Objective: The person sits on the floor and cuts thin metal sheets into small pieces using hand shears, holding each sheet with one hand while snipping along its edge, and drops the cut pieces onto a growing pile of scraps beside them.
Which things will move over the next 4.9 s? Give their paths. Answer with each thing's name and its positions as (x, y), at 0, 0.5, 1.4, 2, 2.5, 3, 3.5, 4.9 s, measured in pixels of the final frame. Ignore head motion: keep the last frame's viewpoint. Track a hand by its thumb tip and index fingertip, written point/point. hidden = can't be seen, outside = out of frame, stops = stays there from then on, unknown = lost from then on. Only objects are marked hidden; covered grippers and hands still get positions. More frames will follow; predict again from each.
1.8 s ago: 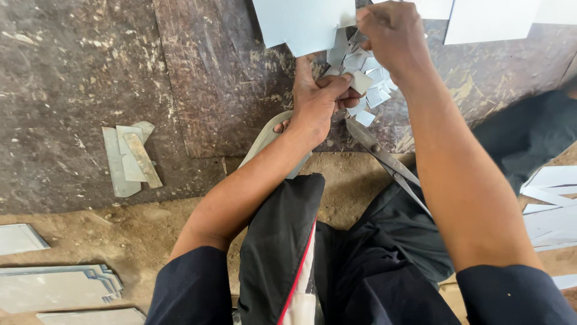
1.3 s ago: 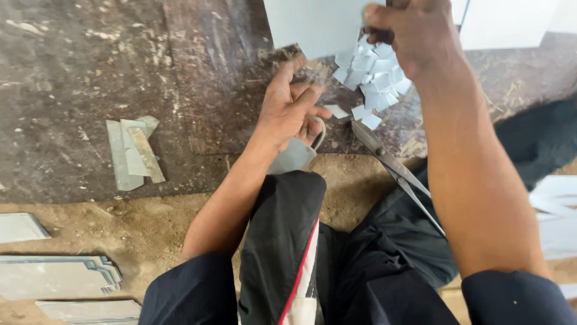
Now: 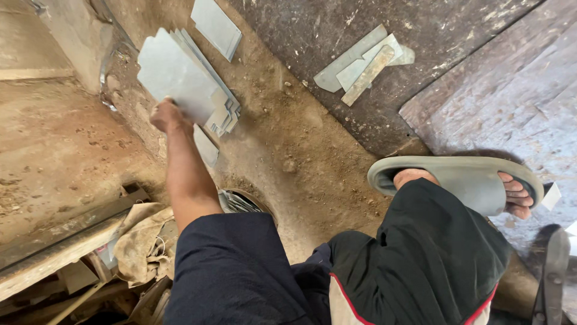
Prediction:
notched metal sheets: (176, 77) (216, 89) stops
rectangular metal sheets: hidden hidden outside outside outside (537, 166) (484, 89) outside
left hand: (171, 98)/(169, 98) (268, 54)/(241, 35) outside outside outside (530, 129)/(532, 120) (508, 105)/(507, 93) outside

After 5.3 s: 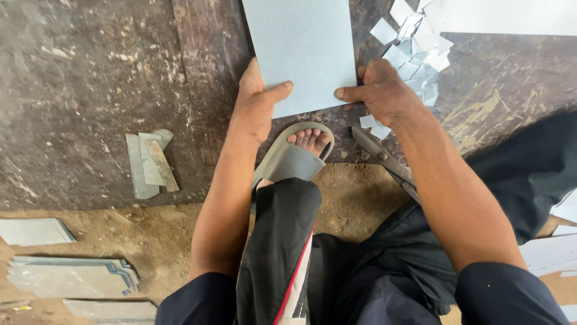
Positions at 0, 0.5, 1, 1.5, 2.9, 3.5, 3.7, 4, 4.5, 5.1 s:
rectangular metal sheets: (302, 50) (303, 56) (300, 60) (294, 67) (290, 41) (286, 36) (288, 41) (286, 38) (288, 36) (263, 59)
long metal hand shears: (388, 161) (388, 161) (388, 161) (376, 155) (339, 112) (337, 110) (340, 102) (336, 104) (338, 104) (354, 111)
left hand: (291, 80)/(283, 50) (291, 81)/(282, 52) (293, 83)/(276, 50) (288, 81)/(270, 46) (294, 65)/(268, 39) (294, 63)/(270, 37) (295, 66)/(271, 39) (294, 67)/(269, 40) (283, 61)/(261, 40) (237, 50)/(237, 42)
right hand: (333, 91)/(331, 85) (342, 105)/(358, 72) (364, 116)/(376, 89) (402, 216)/(408, 213) (350, 174)/(334, 170) (337, 167)/(337, 188) (349, 161)/(336, 178) (337, 163)/(336, 181) (344, 171)/(333, 175) (403, 144)/(400, 141)

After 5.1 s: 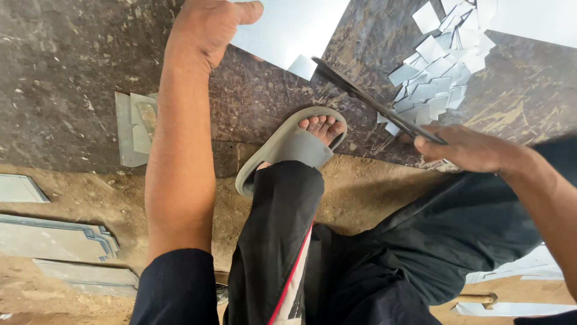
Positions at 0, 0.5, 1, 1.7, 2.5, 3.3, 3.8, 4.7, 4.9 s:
rectangular metal sheets: (288, 25) (290, 30) (288, 34) (287, 34) (300, 31) (294, 8) (358, 32) (356, 37) (350, 30)
long metal hand shears: (370, 99) (365, 95) (360, 98) (354, 99) (353, 100) (534, 103) (536, 97) (536, 97) (522, 101)
left hand: (260, 8)/outside (257, 19)/(251, 14) (261, 15)/outside (262, 21)/outside (273, 29)/outside (267, 21)/outside (339, 53)/(326, 20) (317, 72)/(317, 69) (316, 68)/(316, 65)
right hand: (417, 143)/(411, 138) (405, 129)/(411, 128) (404, 133)/(416, 136) (391, 135)/(392, 114) (386, 137)/(408, 141) (477, 138)/(462, 138) (407, 81)/(402, 72) (458, 111)/(488, 108) (456, 132)/(487, 137)

